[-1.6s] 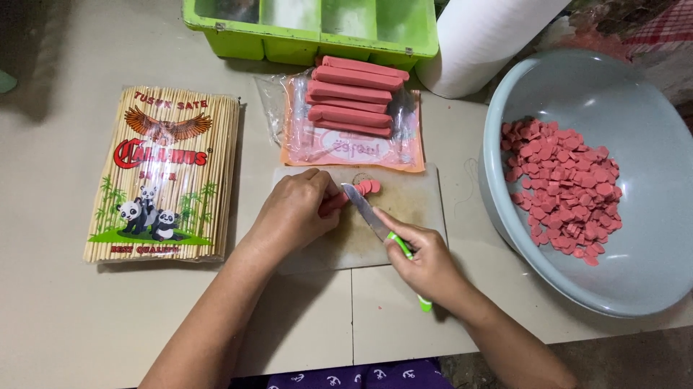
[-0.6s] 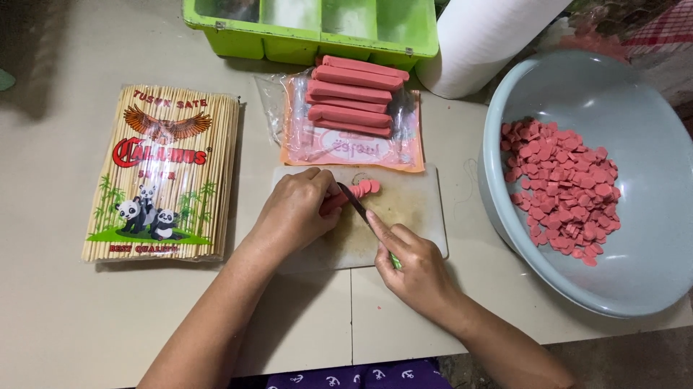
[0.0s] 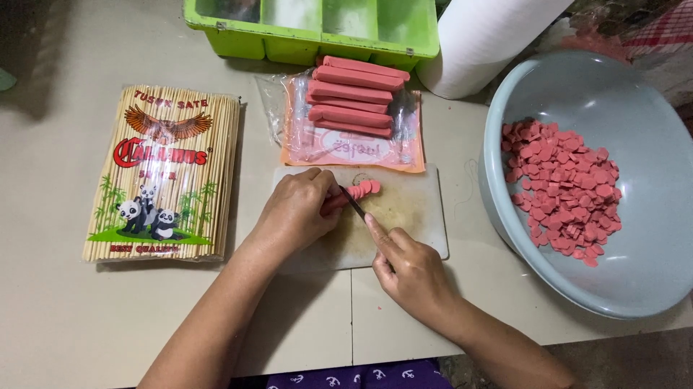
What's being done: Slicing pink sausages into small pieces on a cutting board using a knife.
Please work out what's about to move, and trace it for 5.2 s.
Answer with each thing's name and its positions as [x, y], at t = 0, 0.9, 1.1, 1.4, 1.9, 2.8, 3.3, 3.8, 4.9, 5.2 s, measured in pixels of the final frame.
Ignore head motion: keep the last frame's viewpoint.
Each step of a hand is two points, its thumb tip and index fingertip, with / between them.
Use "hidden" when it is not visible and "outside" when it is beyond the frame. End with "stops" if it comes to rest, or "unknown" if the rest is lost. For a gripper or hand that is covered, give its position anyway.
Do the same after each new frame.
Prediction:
right hand: [384, 251]/[365, 218] [379, 252]/[363, 219] [381, 252]/[365, 222] [389, 258]/[371, 226] [393, 245]/[379, 212] [387, 250]/[366, 217] stops

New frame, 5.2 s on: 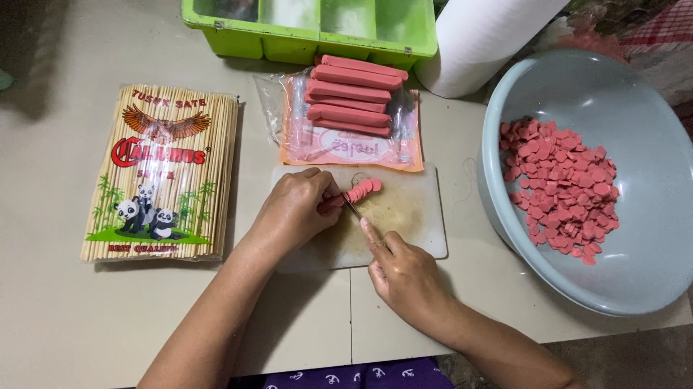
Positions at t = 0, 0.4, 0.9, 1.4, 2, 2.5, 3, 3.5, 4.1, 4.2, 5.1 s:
green-handled knife: [376, 241] [376, 241] [388, 242] [389, 238] [392, 234] [382, 239] [378, 240] [377, 239] [375, 240] [375, 240] [389, 230]
left hand: [332, 201]/[328, 197] [334, 202]/[327, 199] [330, 214]/[330, 197] [326, 214]/[328, 195] [325, 214]/[329, 194] [330, 214]/[329, 196] [321, 216]/[327, 198] [326, 215]/[328, 198] [328, 202]/[319, 201] [331, 207]/[321, 201] [327, 213]/[327, 198]
right hand: [379, 260]/[364, 221] [380, 258]/[364, 220] [389, 253]/[370, 215] [391, 250]/[375, 212] [394, 246]/[381, 210] [390, 249]/[370, 214] [386, 251]/[365, 218] [382, 255]/[362, 222] [377, 259]/[362, 221] [378, 259]/[361, 221] [387, 238]/[376, 198]

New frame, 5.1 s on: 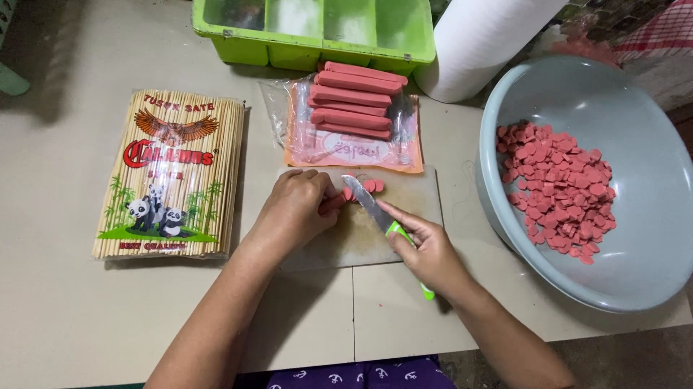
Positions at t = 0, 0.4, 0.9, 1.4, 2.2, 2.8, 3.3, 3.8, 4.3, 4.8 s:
green-handled knife: [391, 228] [378, 240] [378, 241] [376, 239] [388, 234] [392, 228] [381, 240] [375, 239] stops
left hand: [330, 213]/[331, 198] [331, 214]/[331, 198] [327, 213]/[329, 196] [327, 204]/[324, 202] [328, 217]/[326, 200] [329, 214]/[328, 197] [330, 216]/[328, 199] [330, 211]/[318, 204] stops
right hand: [389, 236]/[378, 197] [384, 248]/[364, 215] [384, 252]/[362, 218] [378, 257]/[363, 220] [391, 247]/[376, 211] [393, 241]/[383, 206] [384, 254]/[365, 218] [378, 259]/[364, 222] stops

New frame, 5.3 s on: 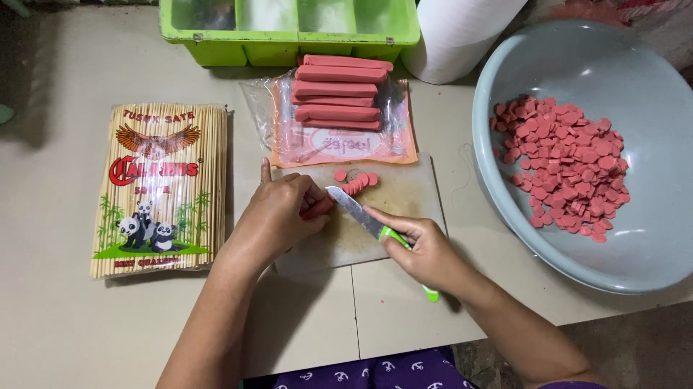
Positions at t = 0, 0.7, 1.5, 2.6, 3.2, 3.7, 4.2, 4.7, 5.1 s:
green-handled knife: [382, 233] [377, 236] [377, 232] [372, 234] [368, 236] [368, 235] [381, 236] [373, 238] [371, 236]
left hand: [319, 223]/[317, 203] [321, 214]/[318, 198] [318, 216]/[316, 198] [319, 215]/[316, 197] [316, 209]/[310, 204] [315, 208]/[310, 204] [319, 221]/[316, 201] stops
right hand: [384, 241]/[363, 203] [384, 242]/[359, 211] [384, 242]/[361, 208] [378, 252]/[355, 220] [371, 257]/[353, 221] [371, 255]/[354, 219] [384, 245]/[359, 209] [382, 247]/[356, 215] [379, 250]/[354, 218]

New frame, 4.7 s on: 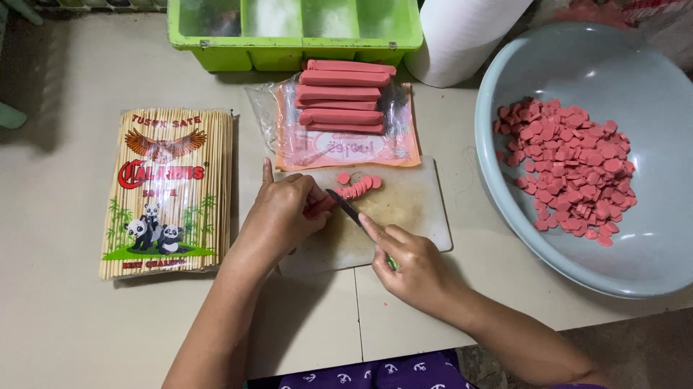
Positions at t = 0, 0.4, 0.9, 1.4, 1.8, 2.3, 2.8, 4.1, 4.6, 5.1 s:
right hand: [384, 249]/[358, 218] [381, 253]/[356, 221] [381, 254]/[357, 222] [382, 256]/[359, 223] [385, 258]/[359, 225] [380, 253]/[354, 222] [376, 250]/[351, 222] [388, 248]/[360, 216] [387, 239]/[369, 208] [386, 247]/[359, 217]

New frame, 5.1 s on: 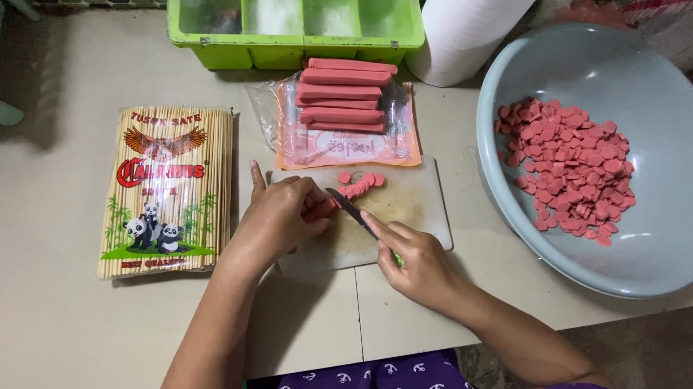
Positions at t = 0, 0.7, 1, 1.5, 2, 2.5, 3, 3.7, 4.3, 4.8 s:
green-handled knife: [379, 240] [374, 237] [373, 238] [373, 238] [369, 237] [363, 236] [364, 238] [381, 239] stops
right hand: [387, 246]/[361, 216] [382, 251]/[357, 219] [380, 251]/[355, 219] [383, 255]/[357, 220] [376, 253]/[350, 221] [368, 251]/[346, 222] [369, 251]/[348, 222] [382, 242]/[357, 209] [383, 250]/[358, 216] [385, 248]/[361, 213]

